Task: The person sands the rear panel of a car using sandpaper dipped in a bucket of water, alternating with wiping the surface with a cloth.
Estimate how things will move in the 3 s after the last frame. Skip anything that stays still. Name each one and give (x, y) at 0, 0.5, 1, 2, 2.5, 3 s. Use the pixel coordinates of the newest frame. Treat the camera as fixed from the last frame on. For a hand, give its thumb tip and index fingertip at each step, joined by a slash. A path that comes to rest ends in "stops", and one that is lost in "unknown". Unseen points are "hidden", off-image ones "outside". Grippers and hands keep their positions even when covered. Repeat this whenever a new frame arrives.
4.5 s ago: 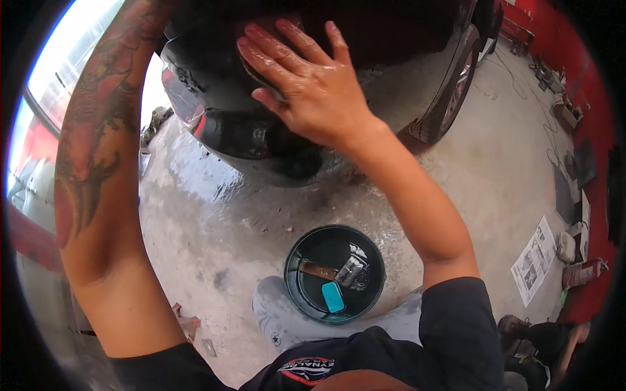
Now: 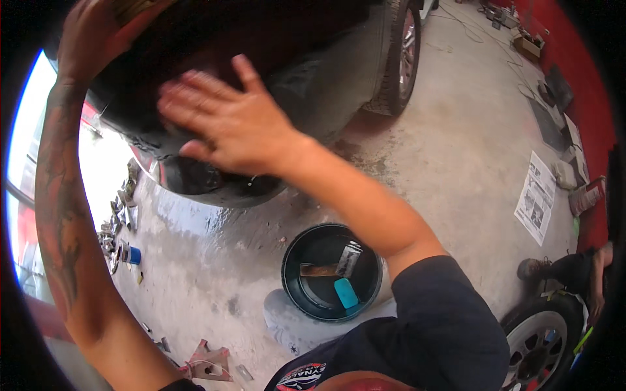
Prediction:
gray sandpaper block: (182, 115) (169, 98) (172, 101) (178, 107) (192, 98) (252, 53)
right hand: (194, 143)/(181, 95) (181, 132)/(161, 85) (186, 127)/(154, 93) (189, 105)/(146, 87) (195, 96)/(159, 68) (227, 55)/(213, 18)

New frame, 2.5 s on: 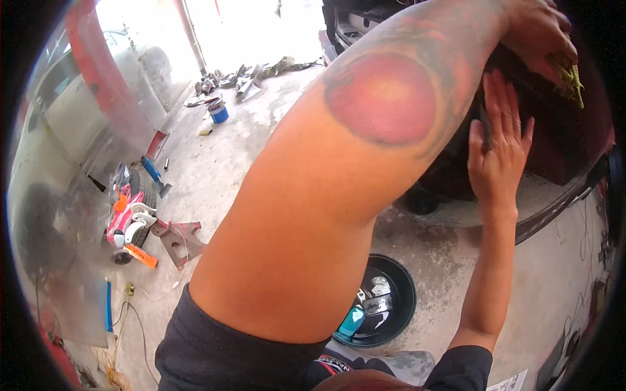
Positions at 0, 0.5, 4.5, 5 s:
gray sandpaper block: (487, 123) (529, 147) (556, 182) (527, 189)
right hand: (486, 122)/(495, 80) (518, 127)/(534, 98) (557, 170)/(566, 170) (511, 177)/(536, 176)

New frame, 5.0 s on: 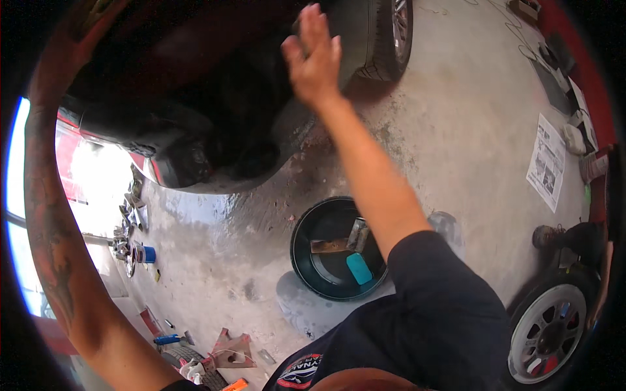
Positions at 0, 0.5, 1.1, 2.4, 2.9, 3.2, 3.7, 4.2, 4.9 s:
gray sandpaper block: (304, 33) (298, 58) (317, 26) (336, 164) hidden hidden hidden (361, 194) outside
yellow cloth: hidden hidden (169, 22) hidden hidden hidden hidden (165, 52) (157, 41)
right hand: (274, 51)/(299, 14) (253, 87)/(284, 46) (293, 27)/(324, 8) (347, 167)/(339, 154) (345, 239)/(345, 233) (349, 242)/(350, 237) (357, 242)/(354, 233) (355, 191)/(361, 184) (288, 8)/outside

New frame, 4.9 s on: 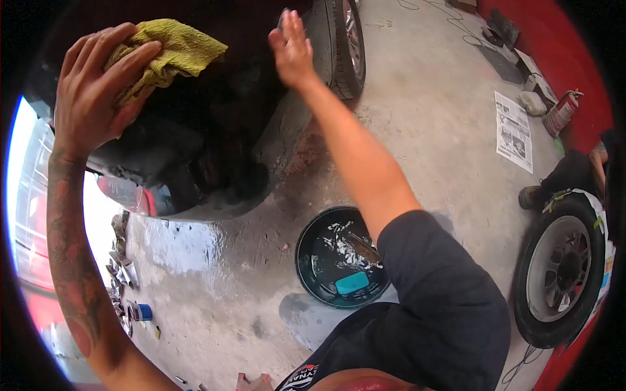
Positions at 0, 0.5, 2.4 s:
gray sandpaper block: (284, 25) (305, 24) (288, 98)
left hand: (132, 72)/(149, 40) (112, 85)/(132, 47) (114, 72)/(129, 33)
right hand: (267, 34)/(287, 12) (293, 28)/(308, 13) (279, 104)/(295, 76)

